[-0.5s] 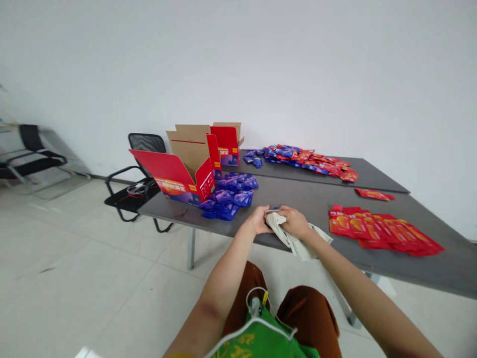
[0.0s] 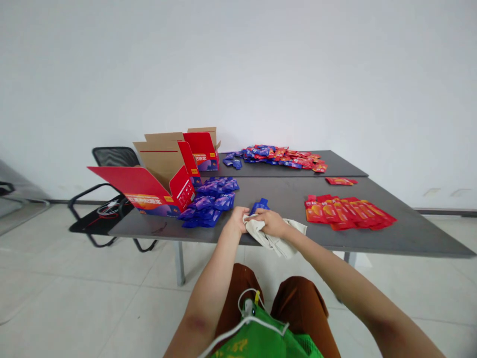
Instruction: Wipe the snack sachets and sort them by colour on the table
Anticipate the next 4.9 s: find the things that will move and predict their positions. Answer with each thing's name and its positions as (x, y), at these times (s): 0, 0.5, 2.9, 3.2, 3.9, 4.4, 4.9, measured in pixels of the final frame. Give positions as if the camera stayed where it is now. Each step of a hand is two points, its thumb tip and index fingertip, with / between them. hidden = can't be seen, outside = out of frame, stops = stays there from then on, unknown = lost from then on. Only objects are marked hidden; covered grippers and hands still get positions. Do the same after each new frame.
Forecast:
white wiping cloth: (274, 237) (283, 223) (282, 221) (282, 224) (287, 233) (290, 233) (283, 232)
blue snack sachet: (259, 207) (243, 201) hidden hidden hidden hidden hidden
blue snack sachet: (237, 164) (237, 164) (241, 161) (245, 171) (257, 199) (258, 197) (269, 204)
left hand: (251, 209)/(254, 209) (240, 206)/(229, 195) (251, 165)/(242, 165) unknown
right hand: (256, 224)/(246, 219) (270, 208)/(264, 204) (274, 206)/(266, 203) (275, 207)/(266, 202) (281, 215)/(273, 211) (284, 217)/(274, 205) (268, 214)/(262, 211)

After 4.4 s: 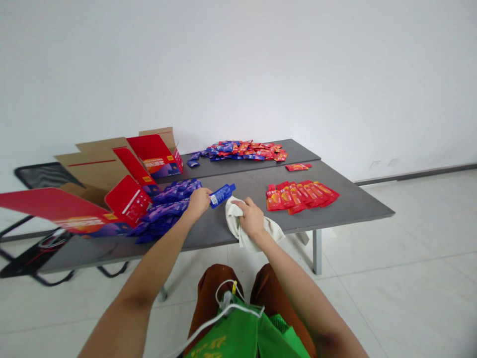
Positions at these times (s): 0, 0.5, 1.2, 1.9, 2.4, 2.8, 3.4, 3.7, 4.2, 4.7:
white wiping cloth: (250, 227) (244, 226) (241, 226) (245, 216) (248, 212) (245, 227) (241, 216) (235, 227) (237, 214) (239, 215)
blue snack sachet: (221, 195) (230, 202) (230, 203) (217, 216) (223, 208) (219, 200) (212, 210) (216, 207) (214, 216) (211, 213)
left hand: (210, 197)/(212, 195) (224, 227)/(225, 227) (204, 240)/(222, 229) (204, 240)/(222, 223) (222, 216)/(219, 208) (217, 215)/(217, 213) (210, 217)/(214, 216) stops
right hand: (243, 212)/(233, 201) (228, 212)/(223, 209) (225, 219)/(220, 216) (233, 204)/(229, 201) (239, 196)/(233, 186) (235, 214)/(225, 206) (227, 207)/(222, 206) (221, 219)/(212, 217) (225, 207)/(217, 205) (225, 204)/(219, 200)

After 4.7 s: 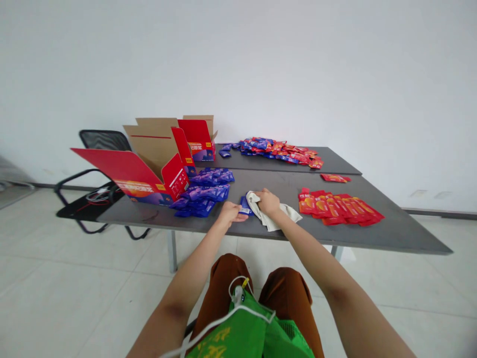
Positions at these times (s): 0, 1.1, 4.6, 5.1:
white wiping cloth: (271, 213) (274, 212) (278, 220) (271, 224)
blue snack sachet: (245, 205) (202, 198) hidden hidden
blue snack sachet: hidden hidden (253, 190) (247, 213)
left hand: (243, 207)/(245, 209) (207, 193)/(207, 190) (254, 193)/(252, 189) (248, 207)/(250, 203)
right hand: (259, 199)/(252, 194) (271, 197)/(264, 192) (283, 204)/(274, 188) (263, 204)/(258, 201)

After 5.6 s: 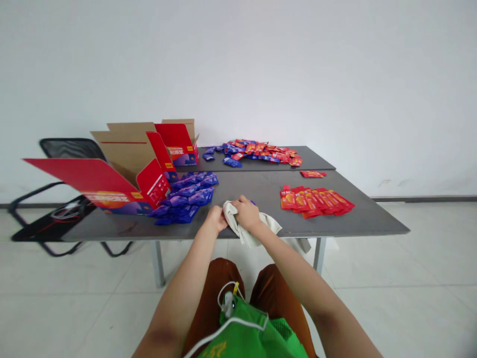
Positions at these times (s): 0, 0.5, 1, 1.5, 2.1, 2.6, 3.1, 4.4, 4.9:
white wiping cloth: (247, 224) (243, 226) (264, 210) (252, 219) (251, 215) (252, 219) (258, 218) (269, 215) (266, 222)
blue snack sachet: (252, 203) (248, 202) (230, 202) (234, 200) (234, 199) (234, 198) (235, 200) hidden hidden
left hand: (227, 208)/(231, 204) (227, 209)/(231, 204) (225, 214)/(226, 210) (230, 225)/(231, 221) (226, 226)/(235, 222) (227, 225)/(232, 224) (236, 215)/(225, 207) (161, 182)/(153, 182) unknown
right hand: (239, 209)/(231, 206) (235, 211)/(229, 208) (265, 193)/(259, 186) (238, 207)/(232, 208) (239, 206)/(230, 203) (240, 209)/(231, 204) (243, 210)/(234, 205) (260, 200)/(254, 194) (254, 202)/(250, 200)

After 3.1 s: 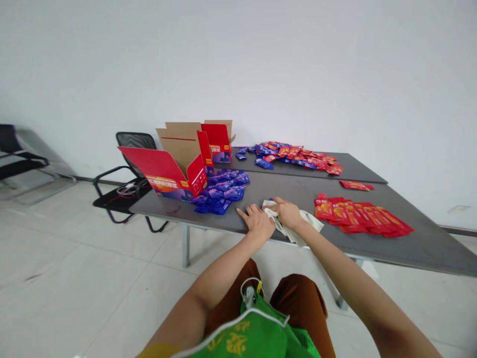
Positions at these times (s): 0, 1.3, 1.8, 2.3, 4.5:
white wiping cloth: (291, 224) (303, 223) (299, 229) (297, 229) (284, 224)
blue snack sachet: (264, 164) (264, 164) (264, 164) (269, 164) (281, 200)
left hand: (269, 217)/(258, 207) (207, 176)/(200, 175) unknown
right hand: (276, 213)/(267, 207) (295, 206)/(288, 199) (289, 207)/(283, 204) (289, 209)/(280, 205) (272, 213)/(264, 208)

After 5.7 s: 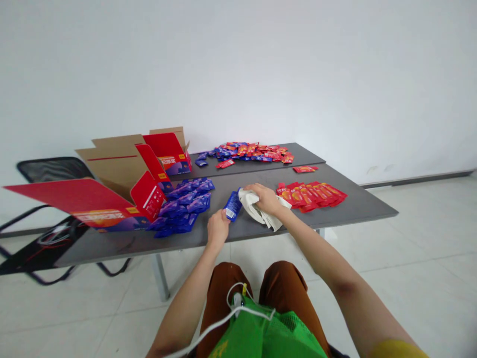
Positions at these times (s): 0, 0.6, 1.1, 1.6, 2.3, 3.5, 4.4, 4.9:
white wiping cloth: (261, 209) (254, 219) (252, 228) (253, 224) (261, 212) (263, 215) (258, 209) (264, 215)
blue snack sachet: (233, 205) (226, 218) (232, 205) (230, 211) (221, 210) hidden hidden hidden
blue snack sachet: (201, 162) (201, 162) (201, 162) (201, 162) (201, 162) (201, 162) (198, 162) (211, 149)
left hand: (227, 210)/(231, 213) (226, 211)/(231, 215) (225, 213)/(231, 214) (224, 215)/(229, 214) (212, 213)/(212, 218) (190, 161)/(194, 160) (213, 159)/(207, 156) (206, 148)/(205, 149)
right hand: (254, 198)/(244, 188) (239, 208)/(230, 206) (239, 217)/(227, 212) (241, 217)/(228, 211) (254, 201)/(245, 197) (254, 201)/(245, 197) (251, 208)/(243, 201) (254, 203)/(243, 199)

